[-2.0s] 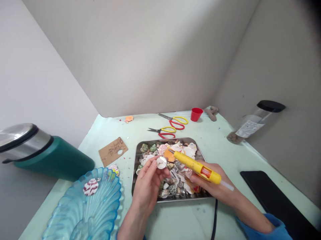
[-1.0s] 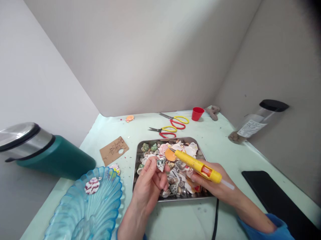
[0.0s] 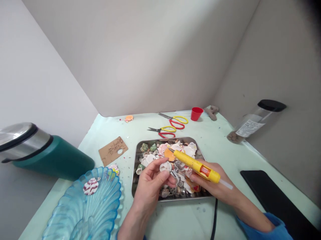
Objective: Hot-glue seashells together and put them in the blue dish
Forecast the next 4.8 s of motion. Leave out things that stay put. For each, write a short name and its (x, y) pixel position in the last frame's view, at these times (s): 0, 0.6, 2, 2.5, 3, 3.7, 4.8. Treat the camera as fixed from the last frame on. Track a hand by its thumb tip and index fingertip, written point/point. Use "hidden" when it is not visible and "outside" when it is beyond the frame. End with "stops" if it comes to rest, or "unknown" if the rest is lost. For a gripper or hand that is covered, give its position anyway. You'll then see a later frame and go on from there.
black-and-white speckled seashell: (166, 168) (164, 168) (158, 165) (159, 164) (163, 163) (103, 194) hidden
left hand: (170, 169)/(169, 159) (167, 166)/(166, 163) (161, 162)/(162, 157) (163, 163)/(163, 156) (162, 161)/(160, 160) (110, 197)/(108, 186) (109, 185)/(110, 186)
right hand: (190, 175)/(193, 177) (190, 176)/(193, 176) (189, 176)/(191, 176) (189, 176)/(191, 175) (191, 174)/(196, 175) (191, 177)/(190, 169) (189, 176)/(194, 175)

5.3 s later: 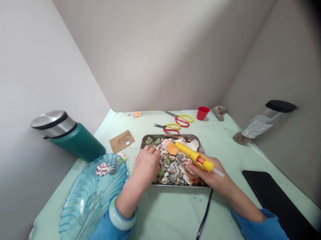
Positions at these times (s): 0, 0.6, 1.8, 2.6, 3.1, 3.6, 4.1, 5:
yellow hot glue gun: (194, 156) (193, 156) (204, 151) (197, 165) (194, 167) (192, 169) (192, 170) (199, 164)
small metal hair clip: hidden hidden (185, 164) (168, 150) stops
left hand: (158, 156)/(160, 156) (159, 153)/(162, 154) (187, 165)/(183, 164) (170, 153)/(167, 154) (169, 152)/(167, 154) stops
right hand: (188, 165)/(193, 167) (189, 166)/(192, 166) (190, 158)/(188, 156) (191, 168)/(192, 171) (190, 170)/(188, 170) (188, 173)/(190, 174) (188, 173)/(192, 178) (192, 167)/(190, 165)

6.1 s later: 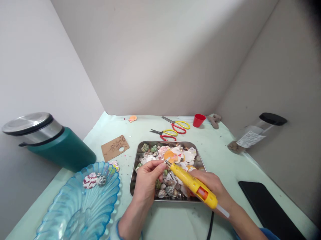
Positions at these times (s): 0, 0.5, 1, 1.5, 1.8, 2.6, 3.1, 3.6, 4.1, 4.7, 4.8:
right hand: (188, 186)/(190, 190) (190, 186)/(188, 181) (189, 188)/(189, 189) (189, 187)/(189, 191) (190, 188)/(189, 190) (190, 187)/(191, 191) (190, 188)/(191, 193) (191, 188)/(186, 179) (189, 189)/(188, 188) stops

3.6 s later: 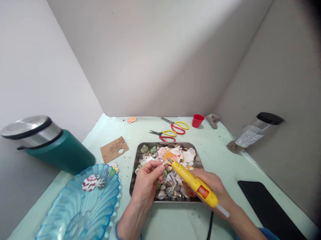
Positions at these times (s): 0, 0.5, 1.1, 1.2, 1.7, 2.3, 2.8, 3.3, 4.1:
right hand: (190, 189)/(186, 179) (189, 190)/(188, 188) (191, 188)/(188, 191) (190, 188)/(188, 190) (189, 188)/(186, 190) (192, 187)/(186, 179) (190, 188)/(186, 191) (188, 187)/(189, 194) (190, 189)/(188, 189)

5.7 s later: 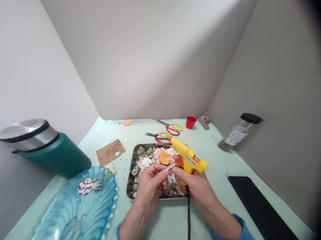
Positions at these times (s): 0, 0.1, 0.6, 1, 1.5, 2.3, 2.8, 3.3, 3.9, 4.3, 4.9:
yellow hot glue gun: (189, 157) (188, 157) (194, 155) (197, 155) (197, 155) (195, 157) (193, 157) (189, 161) (186, 163) (186, 163) (195, 160)
green spiral seashell: (149, 151) (149, 151) (149, 151) hidden hidden (166, 165) (167, 165) (170, 169) (171, 171) (171, 171) (169, 168)
left hand: (170, 169)/(167, 170) (171, 170)/(168, 171) (174, 171)/(168, 170) (151, 154)/(155, 154) (151, 153)/(156, 148) (166, 168)/(166, 156) (168, 167)/(164, 161) (176, 173)/(169, 167) (177, 176)/(170, 169) (177, 176)/(170, 169) (171, 170)/(167, 164)
right hand: (173, 166)/(174, 157) (173, 166)/(175, 157) (180, 162)/(181, 156) (183, 162)/(185, 156) (184, 162)/(185, 156) (182, 164)/(182, 159) (180, 164)/(179, 160) (178, 168)/(179, 166) (177, 170)/(179, 166) (177, 170)/(179, 166) (181, 165)/(183, 161)

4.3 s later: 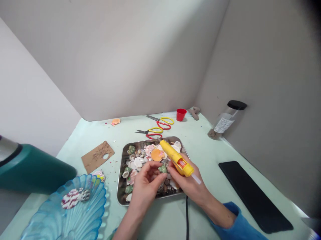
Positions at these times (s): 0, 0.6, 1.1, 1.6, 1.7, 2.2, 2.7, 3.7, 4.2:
yellow hot glue gun: (177, 159) (186, 154) (180, 156) (178, 158) (179, 157) (181, 155) (180, 156) (178, 157) (182, 156)
green spiral seashell: (163, 169) (160, 166) (162, 166) (161, 167) (160, 166) (159, 165) (162, 168) (160, 166) (152, 163)
left hand: (168, 173)/(162, 167) (162, 169)/(158, 162) (162, 169)/(161, 161) (162, 167)/(161, 162) (161, 167)/(159, 162) (159, 165)/(159, 160) (165, 173)/(162, 162) (163, 170)/(160, 161) (149, 162)/(157, 159)
right hand: (169, 167)/(170, 162) (172, 161)/(174, 157) (169, 165)/(170, 161) (169, 167)/(168, 162) (169, 166)/(169, 161) (169, 164)/(169, 160) unknown

